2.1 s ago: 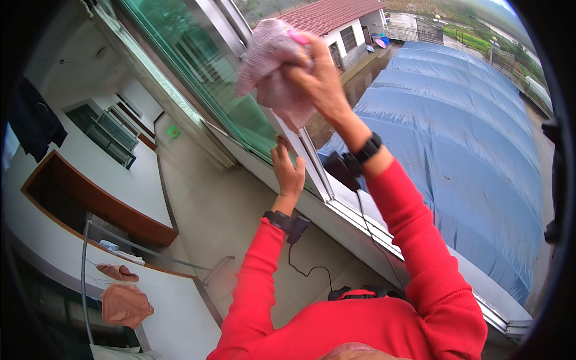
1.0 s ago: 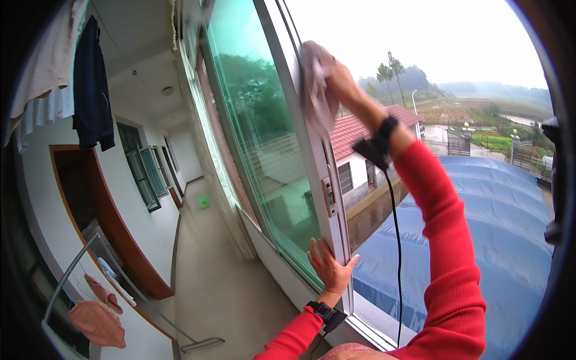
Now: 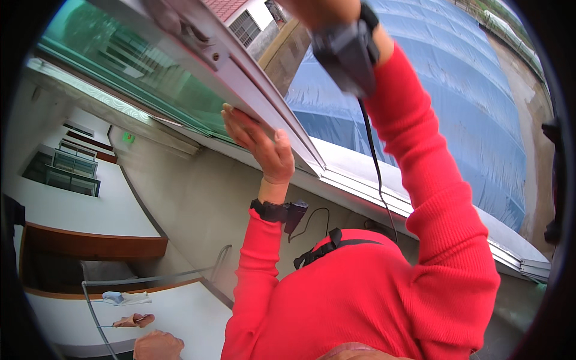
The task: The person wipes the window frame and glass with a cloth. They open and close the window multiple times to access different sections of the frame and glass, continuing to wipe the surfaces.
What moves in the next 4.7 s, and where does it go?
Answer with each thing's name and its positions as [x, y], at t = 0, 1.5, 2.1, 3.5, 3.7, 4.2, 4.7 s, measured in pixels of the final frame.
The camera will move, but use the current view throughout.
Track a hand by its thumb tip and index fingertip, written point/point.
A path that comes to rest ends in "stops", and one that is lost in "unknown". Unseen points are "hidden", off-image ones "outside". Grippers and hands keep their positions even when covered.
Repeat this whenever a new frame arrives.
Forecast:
pale pink cloth: hidden [296, 153] [303, 142] [230, 129] [272, 152] [332, 188] [477, 214]
left hand: [282, 130]/[234, 108] [251, 131]/[217, 132] [252, 178]/[208, 167] [260, 135]/[213, 137] [257, 131]/[212, 136] [245, 113]/[194, 123] [257, 100]/[199, 110]
right hand: outside [294, 157]/[286, 151] [310, 155]/[297, 138] [229, 123]/[222, 126] [271, 153]/[263, 150] [341, 194]/[337, 183] [478, 215]/[475, 218]

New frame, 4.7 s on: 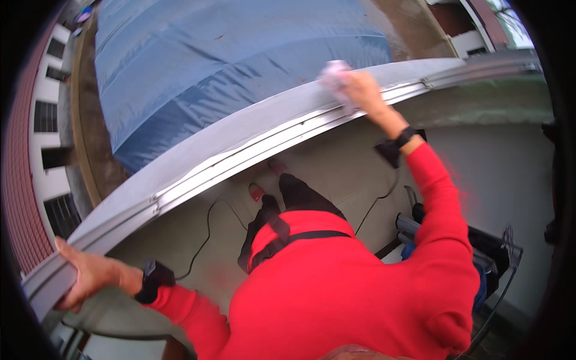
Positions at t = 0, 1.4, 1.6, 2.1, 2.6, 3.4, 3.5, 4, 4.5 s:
pale pink cloth: [337, 81] [434, 90] [436, 78] [462, 52] [497, 40] hidden hidden hidden hidden
left hand: [60, 229]/[53, 293] [427, 74]/[423, 69] [429, 62]/[432, 70] [464, 36]/[467, 45] unknown
right hand: [338, 82]/[338, 86] [437, 91]/[432, 83] [443, 90]/[449, 73] [482, 76]/[488, 69] [480, 74]/[483, 68] [477, 70]/[483, 64] [476, 69]/[482, 64] [479, 69]/[490, 68] [465, 38]/[491, 34]

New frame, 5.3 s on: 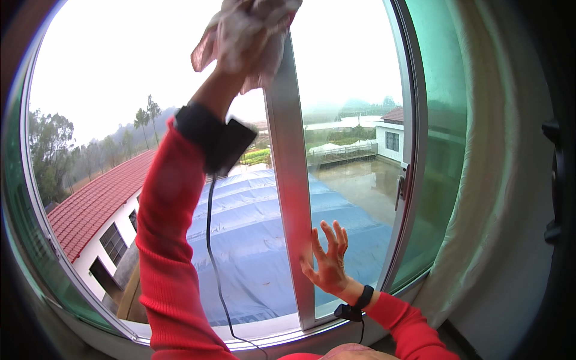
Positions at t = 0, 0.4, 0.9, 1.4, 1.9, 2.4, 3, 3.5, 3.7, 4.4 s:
pale pink cloth: [256, 38] [272, 161] [290, 274] [293, 333] [271, 324] [339, 206] [274, 50] [255, 28] [250, 22] [333, 100]
aluminium-framed sliding glass window pane: [347, 148] [354, 134] stops
left hand: [284, 15]/[276, 4] [275, 12]/outside [306, 290]/[297, 270] [300, 339]/[298, 329] [262, 310]/[283, 306] [256, 242]/[272, 236] [275, 222]/[313, 222] [274, 227]/[317, 225] [266, 226]/[315, 220] [253, 229]/[310, 229]
right hand: [303, 261]/[312, 228] [310, 261]/[313, 233] [329, 248]/[312, 233] [326, 242]/[316, 226] [286, 334]/[277, 303] [336, 219]/[342, 187] [268, 52]/[248, 20] outside [246, 42]/[250, 40] [308, 56]/[298, 61]

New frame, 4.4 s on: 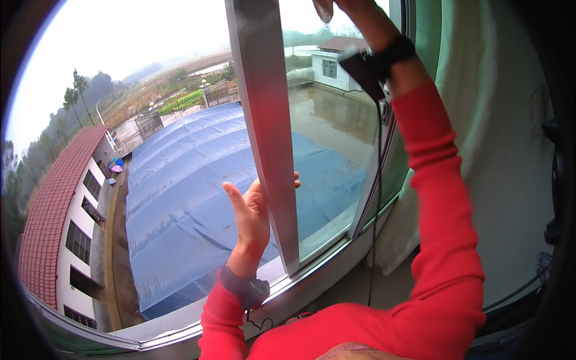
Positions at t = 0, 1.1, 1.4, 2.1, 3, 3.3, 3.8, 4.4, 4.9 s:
pale pink cloth: [323, 9] outside outside [322, 244] [253, 255] [292, 240] [254, 3] [360, 120] outside
left hand: [218, 185]/[286, 170] [228, 182]/[279, 170] [230, 180]/[277, 169] [229, 175]/[276, 160] [255, 244]/[264, 236] [287, 234]/[297, 231] [265, 24]/[250, 11] [373, 110]/[369, 90] [310, 31]/[301, 19]

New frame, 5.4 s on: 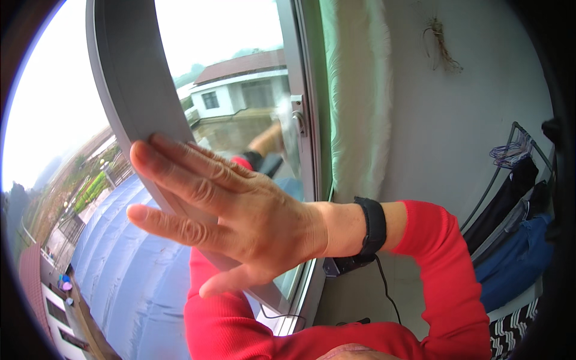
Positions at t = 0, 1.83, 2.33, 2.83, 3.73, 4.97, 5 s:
pale pink cloth: [287, 121] [235, 292] [267, 305] [267, 304] [121, 168] [296, 283] [292, 292]
left hand: [284, 133]/[277, 118] [251, 278]/[246, 265] [268, 300]/[258, 289] [262, 301]/[257, 288] [71, 120]/[47, 99] [258, 298]/[249, 291] [259, 298]/[251, 292]

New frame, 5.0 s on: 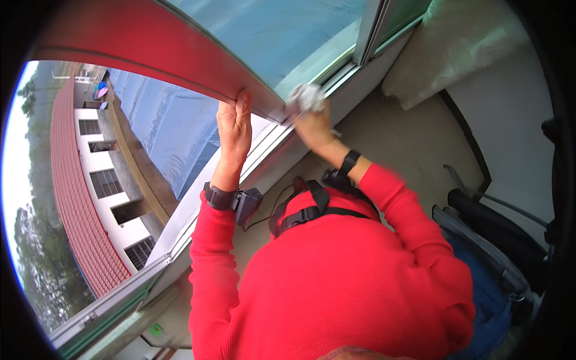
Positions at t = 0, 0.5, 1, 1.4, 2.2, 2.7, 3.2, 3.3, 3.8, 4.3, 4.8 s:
pale pink cloth: [306, 100] [323, 98] [243, 172] [275, 146] [246, 178] [345, 80] [221, 202] [212, 218] [216, 235] [188, 207] hidden
aluminium-framed sliding glass window pane: [284, 27] [238, 52] [162, 104] [175, 122] [163, 155] [156, 173] [161, 207] [162, 216] [134, 209] stops
left hand: [246, 93]/[244, 81] [223, 120]/[224, 119] [186, 172]/[194, 164] [170, 197]/[173, 182] [155, 227]/[156, 208] [153, 240]/[158, 223] [162, 221]/[163, 211] [165, 217]/[166, 206] [193, 239]/[185, 222] [174, 204]/[178, 191] [229, 161]/[239, 154]
right hand: [297, 107]/[303, 91] [326, 100]/[331, 87] [253, 172]/[249, 165] [289, 140]/[282, 137] [255, 174]/[255, 164] [336, 86]/[346, 76] [229, 208]/[231, 198] [220, 218]/[223, 209] [212, 231]/[209, 228] [112, 254]/[97, 275] [114, 232]/[76, 259]

